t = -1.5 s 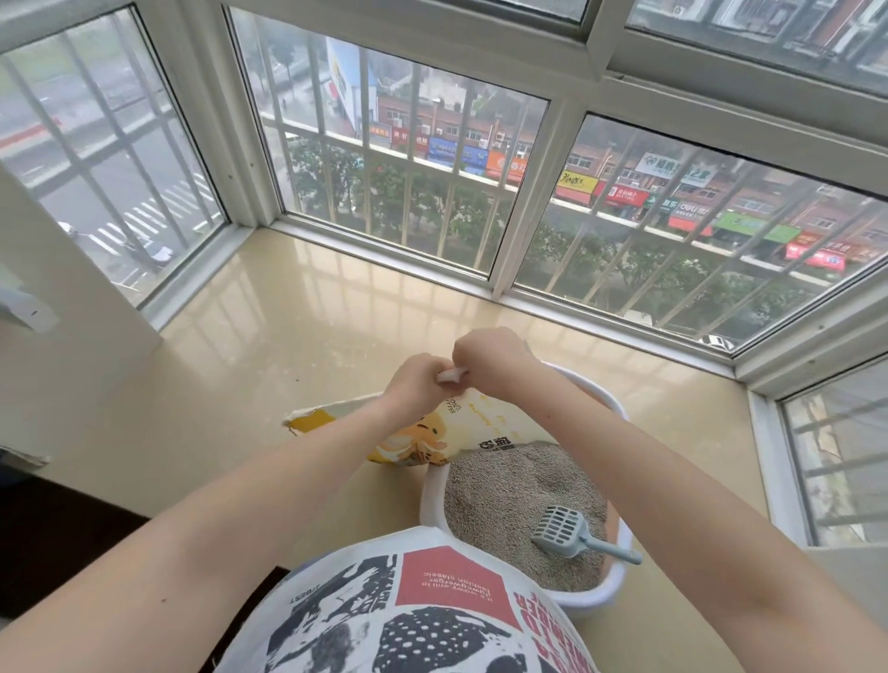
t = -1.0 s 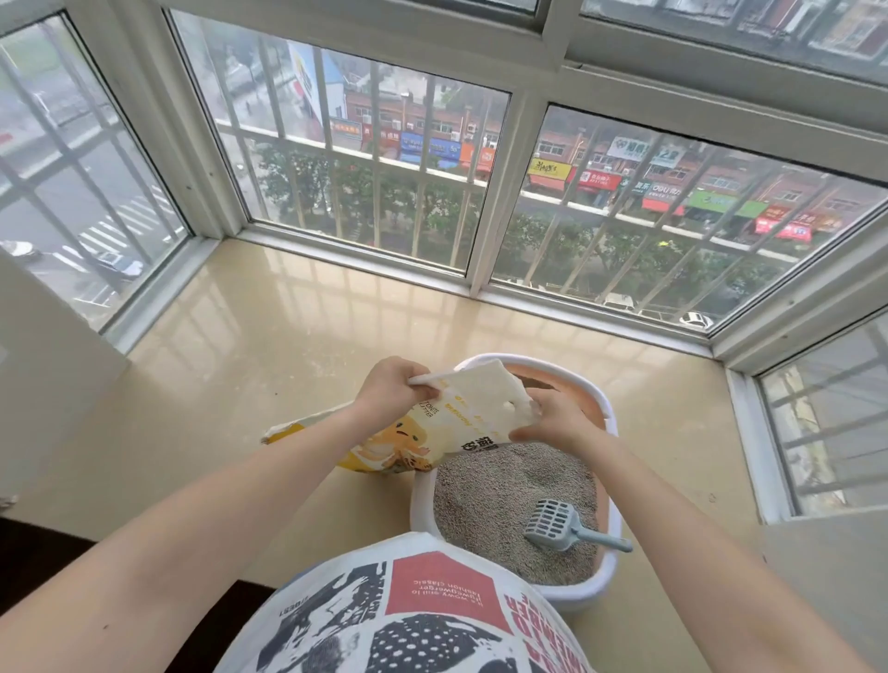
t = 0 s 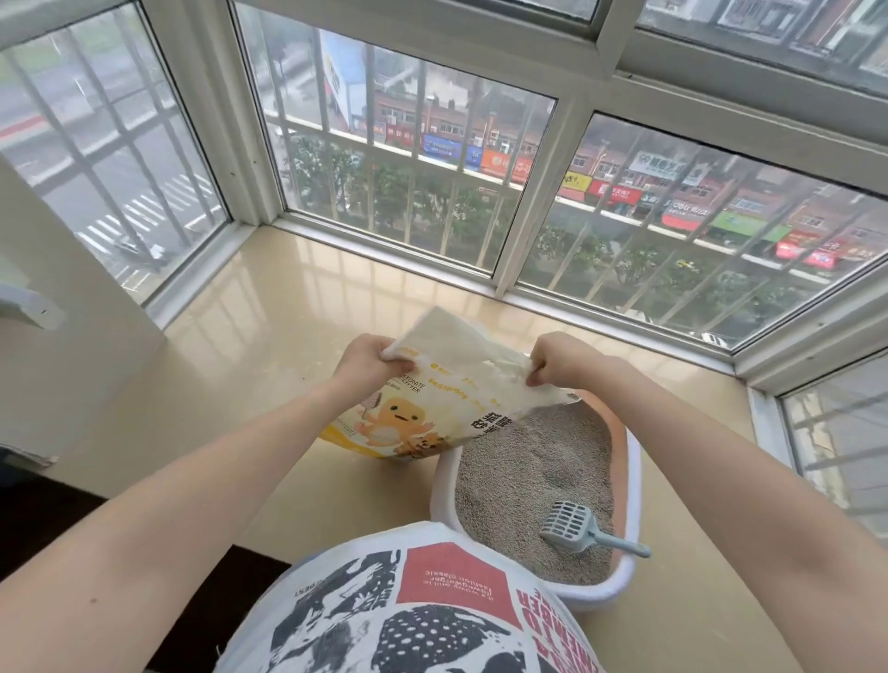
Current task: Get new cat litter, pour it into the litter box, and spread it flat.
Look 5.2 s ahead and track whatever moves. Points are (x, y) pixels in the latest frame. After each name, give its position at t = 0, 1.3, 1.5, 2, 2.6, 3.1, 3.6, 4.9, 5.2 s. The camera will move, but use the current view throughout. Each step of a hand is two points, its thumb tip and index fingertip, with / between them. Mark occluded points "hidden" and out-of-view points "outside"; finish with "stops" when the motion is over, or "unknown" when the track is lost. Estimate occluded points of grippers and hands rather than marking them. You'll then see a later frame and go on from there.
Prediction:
white and yellow cat litter bag: (430, 400) (360, 405) (360, 398) (357, 416) (354, 402) stops
gray-blue slotted litter scoop: (583, 531) (583, 531) (583, 531) (583, 531) (583, 531) (583, 531) (572, 529) (553, 521) (553, 448)
left hand: (411, 370)/(408, 369) (296, 341)/(303, 349) (298, 326)/(307, 334) (294, 358)/(301, 367) (440, 393)/(453, 342) (520, 468)/(536, 435) (524, 468)/(531, 441) (457, 490)/(466, 449) (454, 491)/(461, 455)
right hand: (531, 384)/(554, 376) (431, 349)/(437, 356) (446, 335)/(444, 340) (440, 362)/(427, 361) (466, 370)/(471, 359) (606, 484)/(592, 468) (605, 534)/(593, 503) (563, 532)/(566, 517) (565, 460)/(571, 438)

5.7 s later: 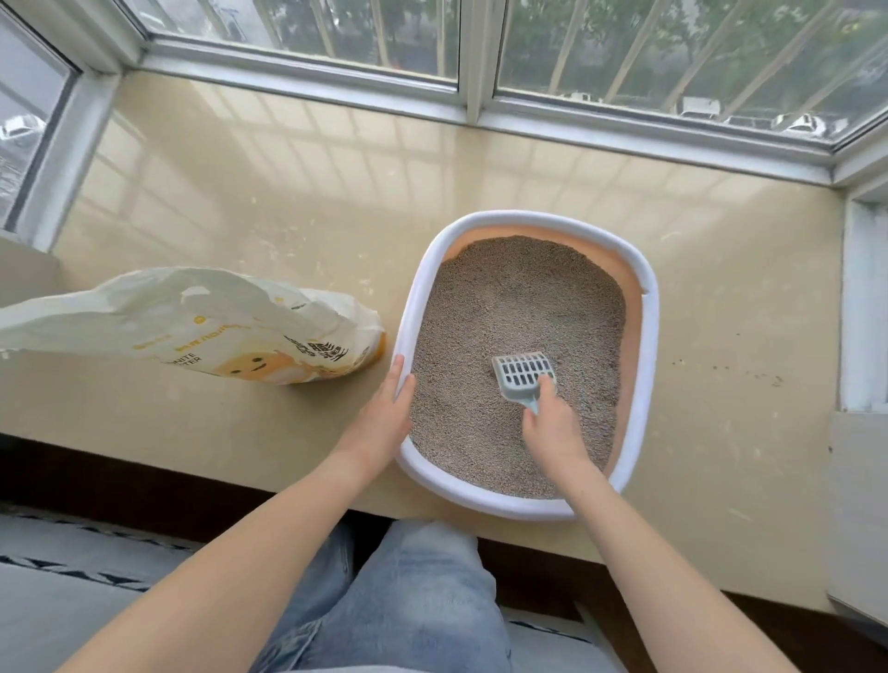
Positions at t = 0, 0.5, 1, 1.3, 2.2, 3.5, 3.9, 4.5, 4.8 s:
white and yellow cat litter bag: (215, 330) (215, 330) (215, 330) (215, 330) (219, 350) (270, 379) (291, 379) (281, 401) (289, 387)
gray-blue slotted litter scoop: (527, 383) (557, 395) (549, 366) (500, 319) (164, 207) (231, 177) (124, 242) (219, 383) (207, 420)
left hand: (403, 413)/(409, 372) (417, 374)/(434, 359) (454, 339)/(469, 322) (386, 301)/(404, 292) (78, 276)/(119, 292) (54, 261)/(49, 306) (89, 307)/(100, 341) (89, 321)/(97, 359) (99, 325)/(101, 359)
right hand: (533, 410)/(537, 383) (565, 425)/(570, 389) (551, 400)/(559, 364) (496, 357)/(478, 360) (114, 292)/(154, 253) (278, 304)/(264, 259) (232, 297)/(250, 314) (288, 349)/(277, 368) (260, 297)/(295, 292)

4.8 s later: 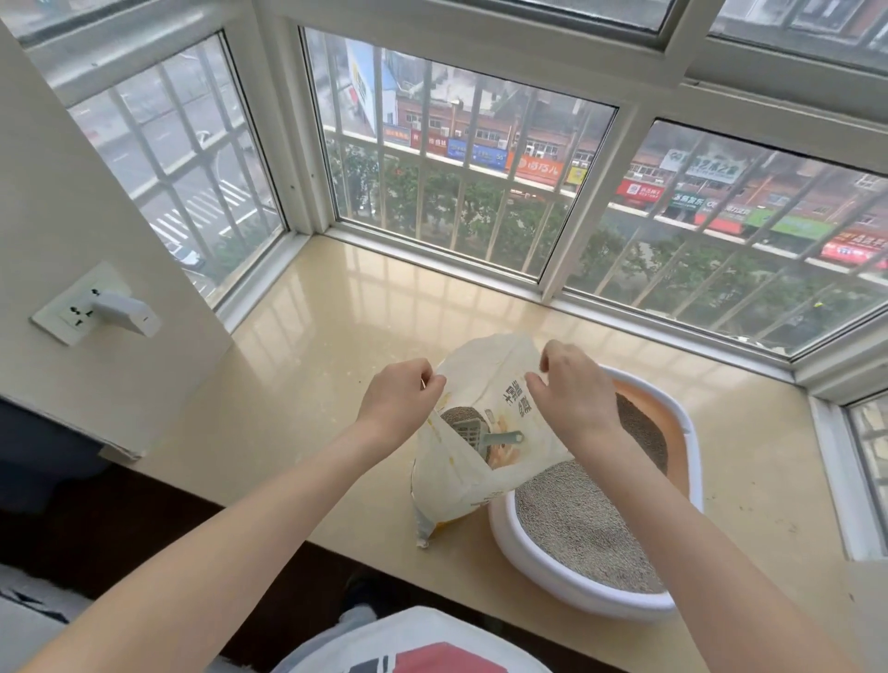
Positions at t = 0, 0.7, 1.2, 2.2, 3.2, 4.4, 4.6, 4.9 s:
white and yellow cat litter bag: (475, 444) (462, 455) (474, 434) (439, 442) (443, 467) (447, 460) (443, 460) (440, 476)
left hand: (436, 373)/(427, 392) (486, 397)/(461, 410) (449, 443)/(445, 451) (411, 411)/(397, 422) (409, 466)/(405, 471) (391, 477)/(425, 430) (377, 470)/(425, 436) (372, 467)/(424, 455)
right hand: (529, 372)/(547, 372) (501, 391)/(497, 402) (540, 361)/(519, 352) (528, 385)/(525, 393) (491, 449)/(492, 439) (496, 454)/(477, 441) (488, 448)/(471, 435) (480, 483)/(466, 464)

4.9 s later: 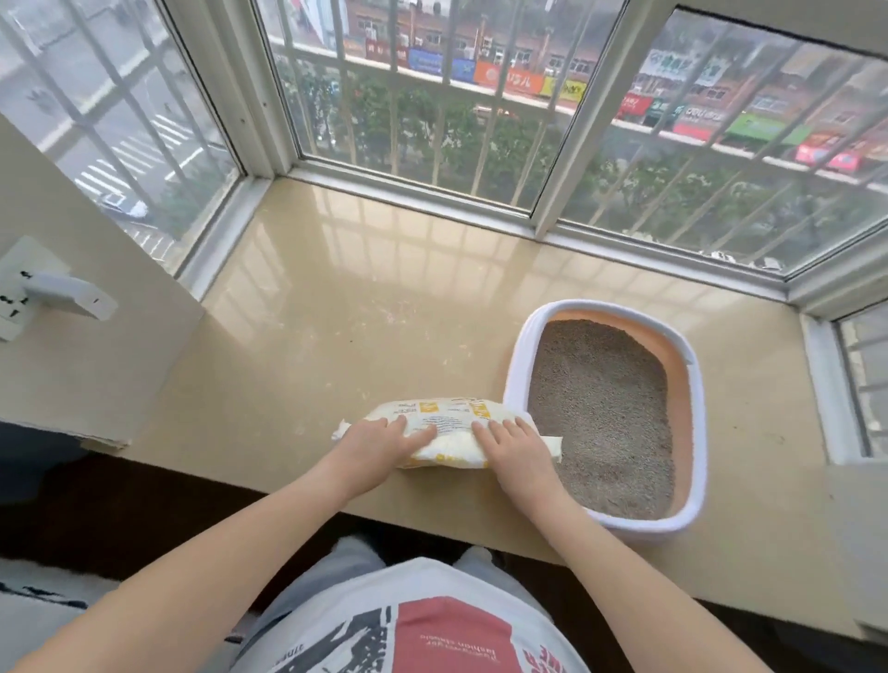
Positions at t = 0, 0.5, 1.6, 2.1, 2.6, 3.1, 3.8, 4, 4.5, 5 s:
white and yellow cat litter bag: (450, 433) (453, 491) outside outside outside outside outside hidden hidden hidden
left hand: (382, 439)/(436, 420) (400, 458)/(445, 474) (660, 628)/(708, 668) outside outside outside unknown
right hand: (496, 443)/(480, 425) (492, 538)/(481, 514) outside outside outside outside unknown

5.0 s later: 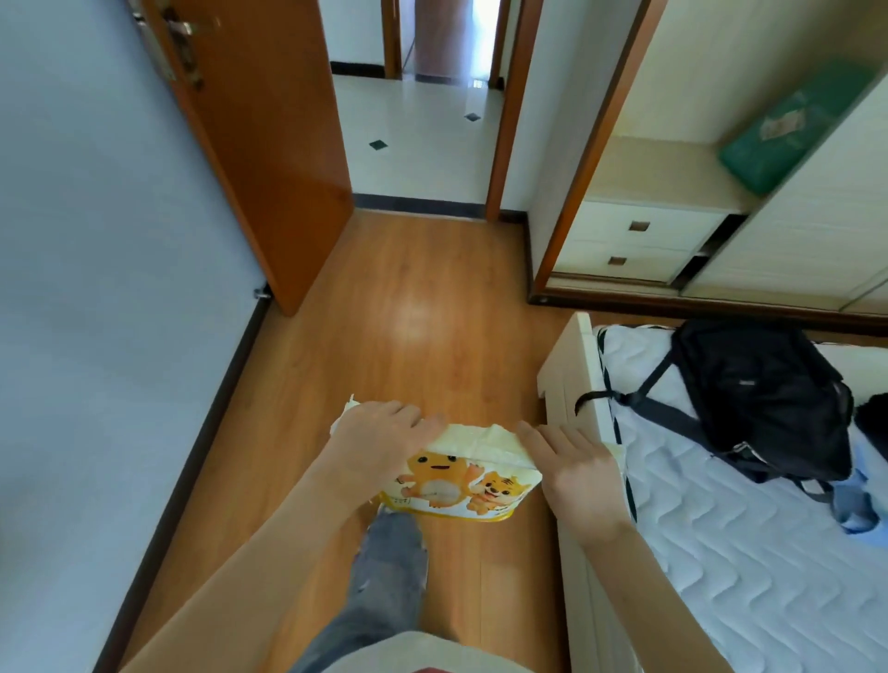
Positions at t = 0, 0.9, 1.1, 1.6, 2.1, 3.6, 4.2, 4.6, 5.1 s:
white and yellow cat litter bag: (462, 472) (552, 158) (587, 133) (648, 106) (713, 90) (645, 71) (639, 69) (638, 69) (665, 41)
left hand: (368, 457)/(426, 424) (510, 177)/(539, 161) (545, 155)/(571, 137) (619, 117)/(644, 105) (669, 106)/(692, 99) (625, 95)/(619, 79) (622, 92)/(615, 71) (624, 98)/(616, 80) (647, 61)/(648, 47)
right hand: (540, 445)/(523, 427) (598, 169)/(593, 170) (628, 151)/(625, 146) (689, 128)/(686, 118) (748, 102)/(743, 102) (643, 74)/(629, 74) (626, 75)/(621, 72) (622, 76)/(615, 71) (636, 61)/(629, 51)

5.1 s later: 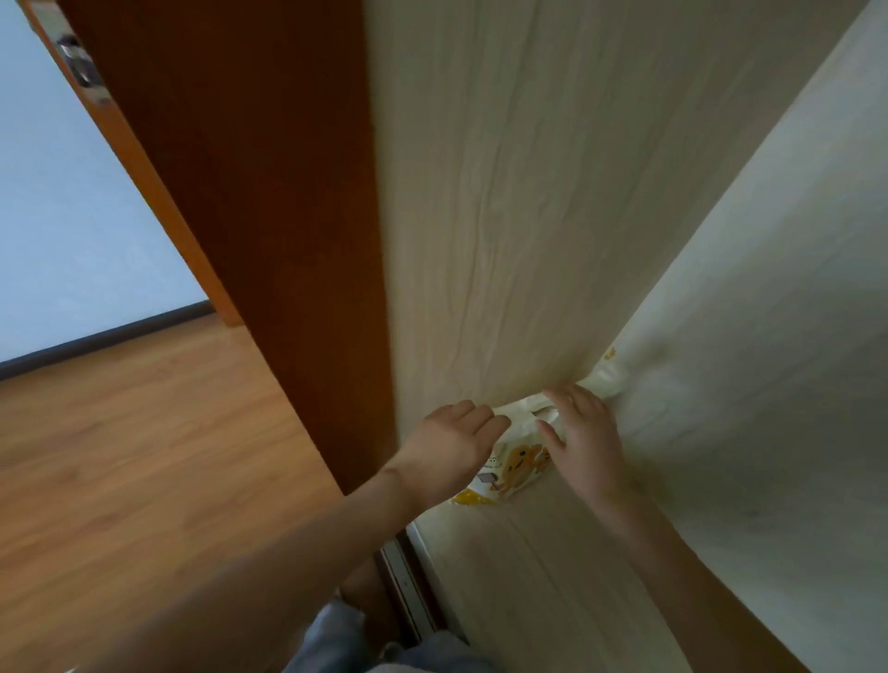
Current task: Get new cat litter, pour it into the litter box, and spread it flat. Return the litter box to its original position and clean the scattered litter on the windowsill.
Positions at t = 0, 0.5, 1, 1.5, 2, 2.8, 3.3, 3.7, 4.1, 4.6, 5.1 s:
white and yellow cat litter bag: (519, 451) (488, 487) (488, 487) hidden hidden hidden hidden hidden hidden hidden hidden
left hand: (476, 447)/(498, 426) (327, 542)/(335, 517) (139, 656)/(113, 610) outside outside outside outside outside outside unknown
right hand: (539, 425)/(549, 396) (389, 514)/(382, 508) (192, 585)/(174, 515) (53, 573)/(54, 514) outside outside outside outside outside unknown

